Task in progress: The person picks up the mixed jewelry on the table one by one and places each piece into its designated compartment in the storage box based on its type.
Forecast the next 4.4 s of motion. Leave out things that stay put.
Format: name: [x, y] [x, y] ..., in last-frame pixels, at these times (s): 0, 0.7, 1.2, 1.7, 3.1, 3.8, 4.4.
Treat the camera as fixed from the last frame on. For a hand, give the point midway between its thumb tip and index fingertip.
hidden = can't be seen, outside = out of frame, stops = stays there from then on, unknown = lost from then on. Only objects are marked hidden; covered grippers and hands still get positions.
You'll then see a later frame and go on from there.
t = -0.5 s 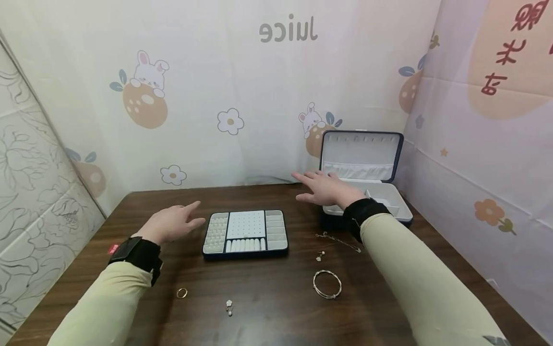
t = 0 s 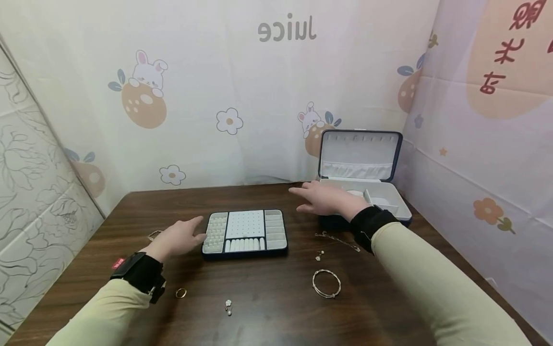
small flower drop earring: [319, 256] [319, 256] [319, 256] [319, 256] [316, 255] [313, 247] [308, 237]
left hand: [210, 228] [213, 235] [212, 236] [213, 236] [214, 239] [214, 239] [216, 249]
right hand: [302, 201] [309, 231] [317, 240] [328, 249] [332, 254] [327, 247] [323, 238]

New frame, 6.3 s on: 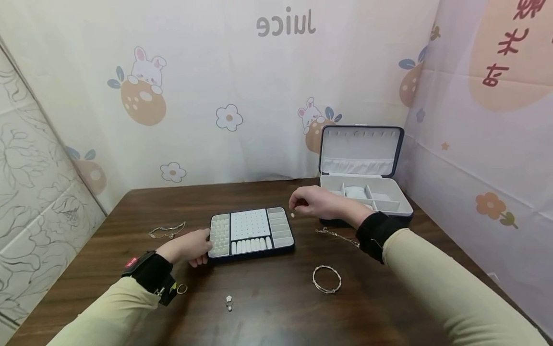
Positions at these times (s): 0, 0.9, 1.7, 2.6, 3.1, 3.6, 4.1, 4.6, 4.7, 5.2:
small flower drop earring: [292, 213] [285, 212] [276, 218] [271, 225] [271, 227] [268, 229] stops
right hand: [303, 210] [295, 211] [285, 215] [281, 225] [280, 227] [278, 229] stops

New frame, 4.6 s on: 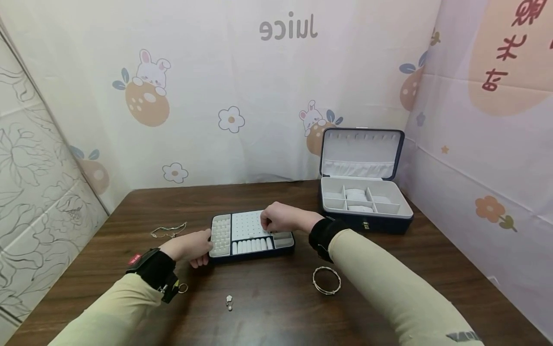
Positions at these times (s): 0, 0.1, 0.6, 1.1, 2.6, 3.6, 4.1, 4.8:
right hand: [275, 230] [275, 231] [274, 231] [273, 232] [270, 233] [289, 218] [299, 229] [300, 233]

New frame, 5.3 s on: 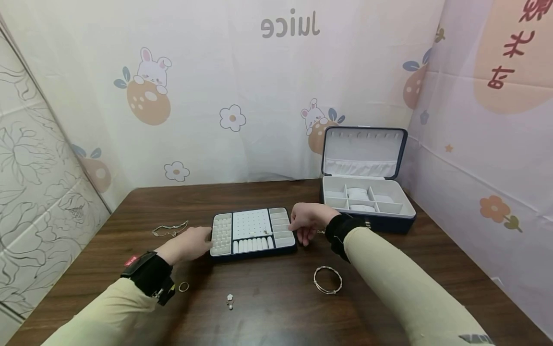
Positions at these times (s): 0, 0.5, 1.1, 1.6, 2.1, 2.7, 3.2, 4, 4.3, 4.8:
small flower drop earring: [230, 301] [230, 301] [230, 301] hidden hidden [232, 293] [236, 271] [242, 251] [243, 239] [241, 223]
left hand: [218, 238] [229, 250] [243, 289] [241, 301] [236, 296] [240, 293] [243, 270] [246, 250] [248, 239] [247, 225]

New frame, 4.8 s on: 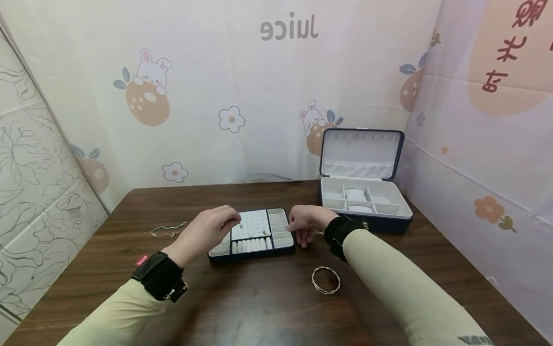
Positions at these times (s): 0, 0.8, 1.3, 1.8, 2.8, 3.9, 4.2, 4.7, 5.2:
small flower drop earring: [240, 224] [245, 217] [243, 218] [244, 219] [241, 221] [245, 229] [247, 230] [250, 230] [252, 231]
left hand: [245, 225] [249, 215] [248, 215] [248, 215] [248, 216] [253, 225] [255, 227] [258, 228] [259, 230]

